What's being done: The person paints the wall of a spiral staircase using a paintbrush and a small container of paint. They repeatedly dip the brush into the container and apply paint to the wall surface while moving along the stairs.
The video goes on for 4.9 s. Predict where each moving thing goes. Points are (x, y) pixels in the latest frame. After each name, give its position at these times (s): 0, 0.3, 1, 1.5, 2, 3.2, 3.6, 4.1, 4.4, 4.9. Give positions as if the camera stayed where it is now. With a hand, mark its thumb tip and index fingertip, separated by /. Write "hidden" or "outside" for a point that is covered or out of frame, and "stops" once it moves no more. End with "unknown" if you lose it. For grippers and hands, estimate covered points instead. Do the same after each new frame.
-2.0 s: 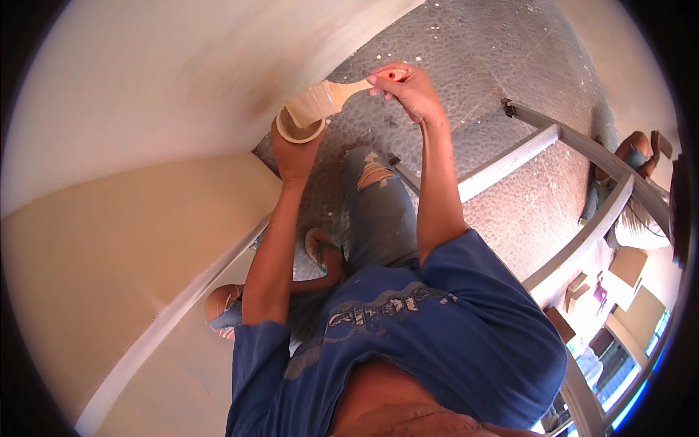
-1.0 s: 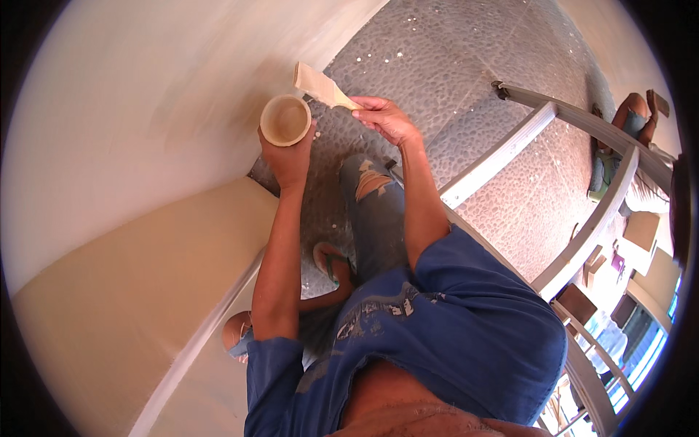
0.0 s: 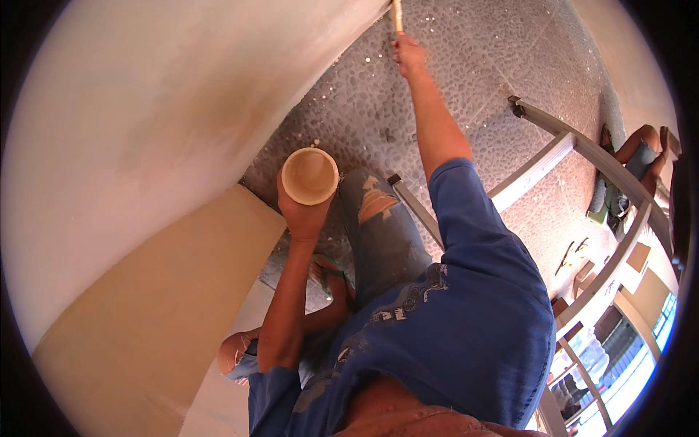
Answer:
paintbrush with orange-tipped handle: (398, 17) (335, 72) (281, 143) (392, 59) (416, 5) (263, 180) (278, 180) (270, 176) (262, 169) (288, 134)
small beige paint cup: (309, 177) (303, 182) (288, 214) (285, 216) (285, 229) (277, 246) (275, 238) (289, 237) (296, 233) (294, 234)
left hand: (337, 180)/(298, 160) (333, 185)/(291, 166) (314, 212)/(272, 200) (311, 213)/(270, 203) (313, 227)/(269, 213) (305, 241)/(256, 228) (309, 231)/(258, 219) (320, 234)/(267, 218) (322, 231)/(273, 215) (322, 230)/(272, 214)
right hand: (398, 32)/(395, 38) (335, 89)/(329, 103) (288, 162)/(285, 161) (388, 74)/(378, 85) (414, 9)/(408, 12) (271, 197)/(268, 193) (299, 180)/(299, 179) (288, 176)/(287, 172) (278, 171)/(275, 165) (303, 137)/(301, 132)

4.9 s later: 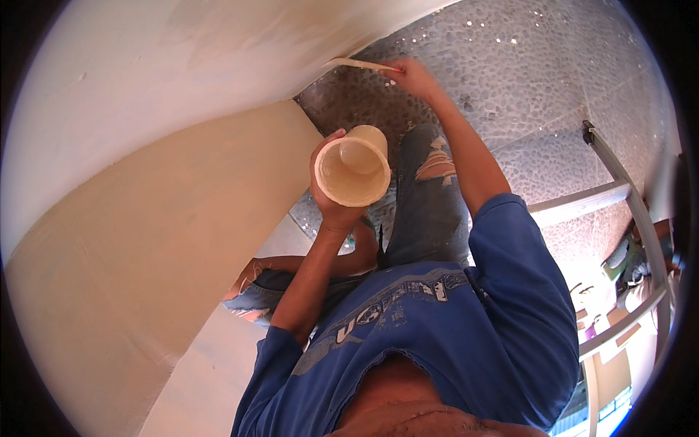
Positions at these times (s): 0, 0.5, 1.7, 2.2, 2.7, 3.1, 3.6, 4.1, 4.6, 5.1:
paintbrush with orange-tipped handle: (366, 64) (417, 34) (546, 8) (513, 6) (470, 8) (397, 44) (320, 105) (323, 98) (369, 58) (419, 33)
small beige paint cup: (353, 168) (349, 171) (359, 176) (353, 180) (349, 180) (339, 186) (340, 191) (347, 189) stops
left hand: (383, 174)/(336, 139) (385, 178)/(335, 142) (391, 190)/(345, 148) (384, 191)/(339, 151) (383, 191)/(338, 152) (376, 196)/(326, 157) (377, 206)/(320, 161) (379, 200)/(326, 158) stops
right hand: (381, 73)/(379, 67) (435, 43)/(433, 36) (548, 17)/(550, 15) (536, 1)/(533, 3) (463, 20)/(457, 22) (391, 69)/(396, 58) (329, 137)/(324, 124) (345, 108)/(347, 105) (391, 63)/(386, 55) (441, 39)/(436, 31)

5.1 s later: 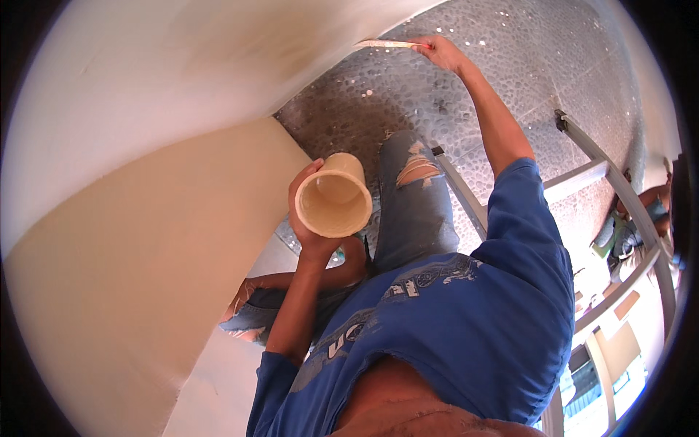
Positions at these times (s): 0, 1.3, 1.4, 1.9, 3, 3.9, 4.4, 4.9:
paintbrush with orange-tipped handle: (391, 44) (512, 7) (516, 6) (453, 52) (431, 86) (351, 121) (357, 115) (384, 95)
small beige paint cup: (334, 199) (342, 198) (343, 199) (329, 168) (347, 108) (359, 117) (361, 115) (344, 109)
left hand: (364, 205)/(314, 170) (371, 207)/(326, 169) (370, 207)/(326, 169) (361, 178)/(317, 146) (370, 119)/(332, 92) (381, 127)/(342, 96) (383, 127)/(346, 96) (374, 117)/(336, 89)
right hand: (413, 48)/(407, 40) (518, 23)/(518, 20) (521, 23)/(522, 22) (447, 71)/(435, 76) (472, 94)/(472, 78) (363, 95)/(359, 92) (371, 97)/(366, 87) (417, 84)/(416, 72)

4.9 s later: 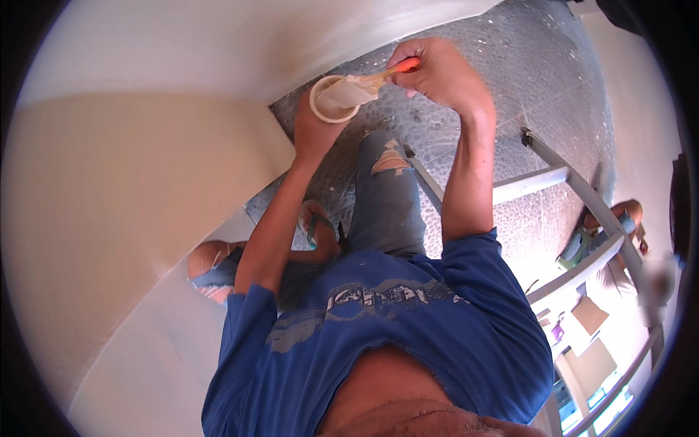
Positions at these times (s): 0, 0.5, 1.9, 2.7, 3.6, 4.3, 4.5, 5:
paintbrush with orange-tipped handle: (369, 84) (386, 92) (396, 36) (471, 26) (364, 50) (360, 83) (424, 39) (380, 35)
small beige paint cup: (334, 99) (329, 96) (324, 110) (298, 141) (294, 154) (298, 164) stops
left hand: (357, 109)/(331, 82) (350, 107)/(319, 83) (347, 120)/(314, 92) (323, 149)/(293, 126) (320, 160)/(285, 136) (323, 171)/(289, 144) (325, 172)/(290, 145) (321, 174)/(283, 147)
right hand: (394, 78)/(394, 70) (413, 108)/(406, 96) (388, 55)/(379, 59) (462, 39)/(448, 43) (361, 71)/(349, 77) (364, 111)/(354, 123) (416, 61)/(400, 70) (371, 53)/(364, 59)

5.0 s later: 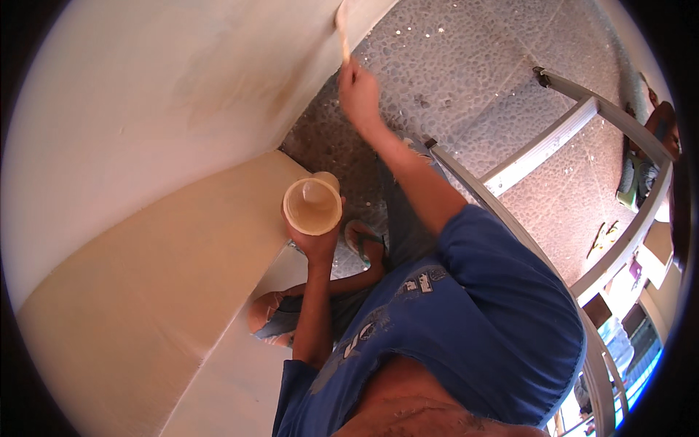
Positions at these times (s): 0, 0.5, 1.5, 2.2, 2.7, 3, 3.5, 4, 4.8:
paintbrush with orange-tipped handle: (344, 39) (294, 126) (359, 34) (299, 149) (298, 136) (295, 132) (336, 86) (371, 50) (315, 125)
small beige paint cup: (313, 204) (309, 219) (325, 217) (321, 223) (325, 222) (327, 220) (328, 219) stops
left hand: (343, 203)/(297, 189) (343, 216)/(291, 199) (355, 217)/(303, 196) (354, 221)/(297, 201) (358, 222)/(302, 201) (359, 220)/(303, 200) (358, 219)/(304, 198) (358, 219)/(306, 196) (362, 220)/(310, 196)
right hand: (344, 62)/(342, 69) (312, 154)/(307, 139) (361, 55)/(354, 70) (319, 168)/(312, 159) (314, 139)/(313, 135) (309, 133)/(306, 127) (352, 91)/(352, 89) (389, 61)/(390, 59) (331, 127)/(329, 123)

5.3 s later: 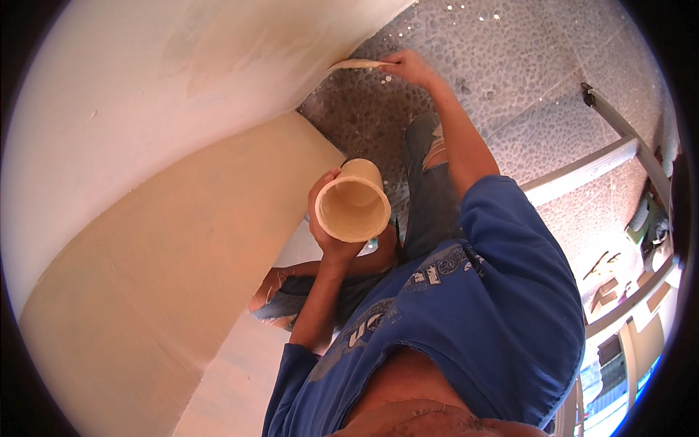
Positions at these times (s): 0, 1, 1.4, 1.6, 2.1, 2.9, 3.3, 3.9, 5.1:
paintbrush with orange-tipped handle: (363, 64) (443, 29) (353, 102) (322, 105) (314, 94) (413, 27) (363, 84) (355, 69) (334, 95)
small beige paint cup: (353, 203) (361, 203) (367, 203) stops
left hand: (381, 209)/(331, 176) (391, 210)/(337, 172) (390, 211)/(344, 175) (391, 213)/(343, 175) (390, 212)/(345, 176) (389, 210)/(344, 174) (391, 211)/(345, 175) (390, 211)/(345, 177) (394, 215)/(345, 174)
right hand: (380, 69)/(377, 62) (462, 50)/(465, 53) (373, 111)/(370, 101) (347, 110)/(342, 100) (342, 95)/(335, 85) (433, 38)/(432, 27) (386, 88)/(382, 78) (377, 72)/(371, 63) (360, 97)/(354, 87)

